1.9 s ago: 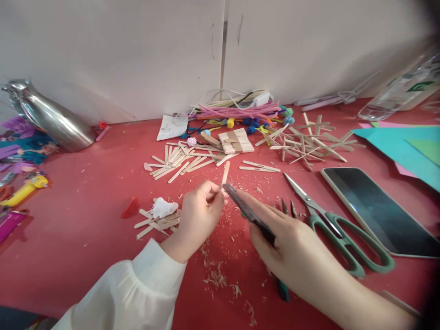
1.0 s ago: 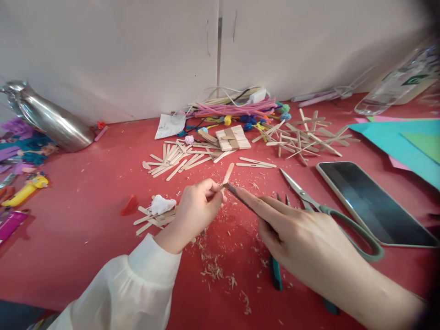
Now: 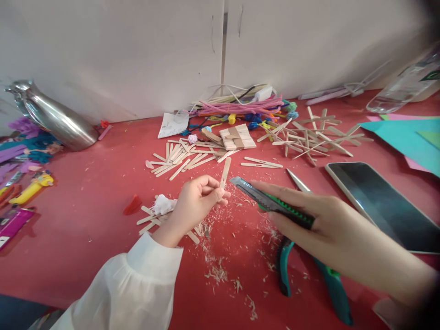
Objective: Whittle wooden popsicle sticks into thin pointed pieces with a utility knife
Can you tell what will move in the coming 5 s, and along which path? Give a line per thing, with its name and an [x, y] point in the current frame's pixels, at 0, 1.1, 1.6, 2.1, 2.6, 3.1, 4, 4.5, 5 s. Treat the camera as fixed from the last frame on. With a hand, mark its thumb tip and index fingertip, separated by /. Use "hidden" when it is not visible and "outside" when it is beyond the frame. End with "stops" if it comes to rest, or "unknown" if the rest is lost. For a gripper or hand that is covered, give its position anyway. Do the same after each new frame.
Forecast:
wooden popsicle stick: [223, 180] [223, 178] [226, 175] [226, 178] [228, 178] [223, 177] [229, 179] [231, 186] [225, 180]
green and black utility knife: [278, 206] [267, 215] [264, 215] [258, 220] [258, 218] [264, 221] [258, 219] [269, 224] [270, 214]
left hand: [226, 190]/[219, 192] [229, 187]/[225, 192] [225, 188]/[225, 195] [225, 189]/[225, 196] [228, 190]/[227, 198] [229, 187]/[226, 194] [228, 192]/[226, 199] [223, 197]/[223, 206] [229, 189]/[222, 194]
right hand: [274, 212]/[249, 183] [261, 220]/[240, 186] [259, 223]/[236, 189] [255, 220]/[234, 186] [267, 220]/[242, 189] [263, 220]/[238, 188] [269, 224]/[242, 194] [272, 221]/[244, 196] [266, 216]/[239, 183]

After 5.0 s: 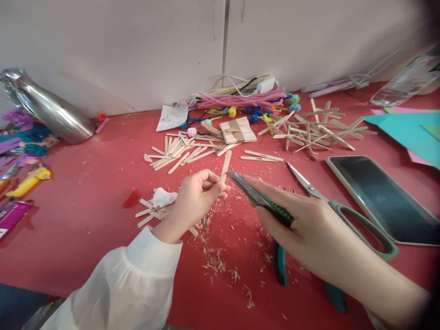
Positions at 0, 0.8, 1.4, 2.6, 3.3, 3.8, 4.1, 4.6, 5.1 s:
green and black utility knife: [269, 205] [261, 211] [261, 213] [267, 214] [265, 209] [268, 209] [264, 208] stops
right hand: [265, 208]/[239, 175] [255, 215]/[235, 181] [258, 214]/[238, 180] [267, 210]/[246, 181] [255, 215]/[237, 182] [262, 210]/[241, 177] [262, 213]/[238, 178] [263, 215]/[239, 178] [261, 212]/[238, 177]

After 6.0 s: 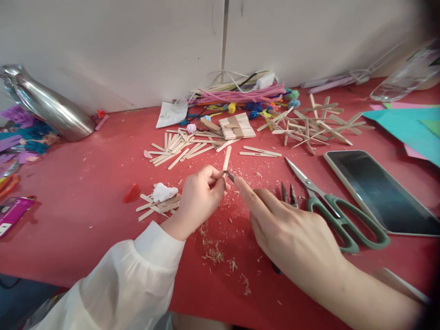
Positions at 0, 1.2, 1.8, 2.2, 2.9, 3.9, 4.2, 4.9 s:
green and black utility knife: [253, 207] [260, 206] [259, 202] [256, 201] [265, 205] [259, 197] [259, 197] [255, 203]
left hand: [227, 178]/[223, 186] [223, 174]/[219, 181] [226, 174]/[223, 181] [223, 175]/[221, 181] [224, 178]/[224, 185] [225, 174]/[224, 177] [223, 172]/[221, 179] [222, 173]/[222, 181]
right hand: [258, 207]/[238, 180] [252, 206]/[238, 175] [258, 206]/[235, 173] [250, 204]/[233, 176] [265, 202]/[239, 179] [248, 201]/[241, 179] [253, 206]/[241, 174] [257, 206]/[236, 173]

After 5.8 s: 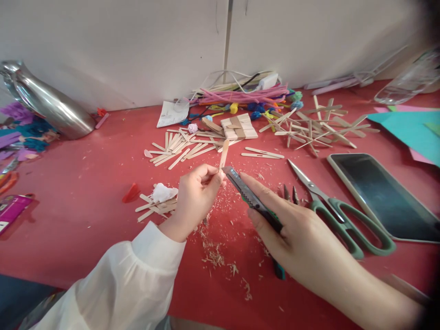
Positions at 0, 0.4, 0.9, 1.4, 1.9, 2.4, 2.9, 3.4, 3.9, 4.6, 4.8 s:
wooden popsicle stick: [223, 161] [223, 161] [226, 166] [223, 164] [224, 165] [226, 167] [223, 168] [225, 166] [219, 163] [226, 143] [244, 171]
green and black utility knife: [260, 206] [258, 207] [261, 208] [261, 203] [260, 204] [258, 208] [264, 205] [260, 204] [252, 197] [273, 181] [285, 176]
left hand: [226, 172]/[224, 179] [224, 173]/[225, 181] [226, 176]/[226, 184] [225, 175]/[223, 183] [224, 175]/[224, 182] [224, 179]/[226, 186] [223, 178]/[224, 184] [223, 178]/[223, 184] [222, 174]/[222, 179] [231, 151]/[227, 156] [244, 177]/[246, 177]
right hand: [259, 213]/[237, 176] [259, 210]/[238, 175] [264, 209]/[240, 178] [259, 212]/[237, 173] [257, 213]/[236, 175] [263, 211]/[242, 181] [266, 205]/[246, 174] [253, 213]/[235, 177] [249, 205]/[235, 175] [260, 180]/[257, 160] [267, 170]/[270, 178]

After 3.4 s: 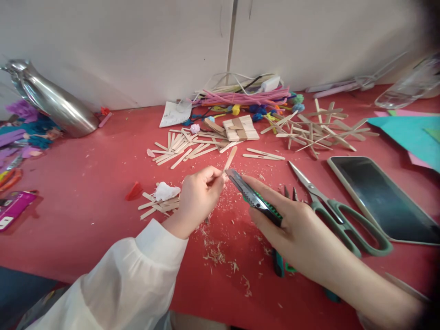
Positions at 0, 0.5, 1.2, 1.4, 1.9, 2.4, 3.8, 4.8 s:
wooden popsicle stick: [227, 166] [222, 163] [229, 144] [246, 171] [261, 186] [226, 157] [226, 156] [230, 160]
green and black utility knife: [261, 204] [253, 196] [275, 181] [286, 176] [294, 171] [263, 191] stops
left hand: [225, 177]/[225, 183] [224, 173]/[224, 179] [234, 151]/[230, 156] [246, 177]/[248, 177] [268, 190]/[267, 206] [235, 162]/[232, 176] [232, 164]/[233, 176] [229, 173]/[234, 178]
right hand: [254, 212]/[237, 177] [250, 204]/[237, 175] [262, 180]/[259, 160] [268, 170]/[271, 179] [270, 169]/[273, 180] [265, 195]/[249, 171] [269, 196]/[247, 167] [261, 198]/[246, 174]

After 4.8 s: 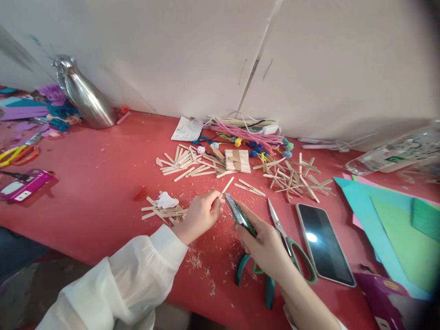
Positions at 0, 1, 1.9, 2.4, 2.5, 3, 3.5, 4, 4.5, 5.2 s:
left hand: [221, 200]/[224, 205] [228, 195]/[225, 202] [228, 195]/[229, 200] [226, 195]/[223, 205] [225, 195]/[224, 204] [223, 196]/[222, 208] [226, 196]/[227, 206] [226, 196]/[225, 205] [226, 197]/[227, 205] [223, 199]/[217, 212]

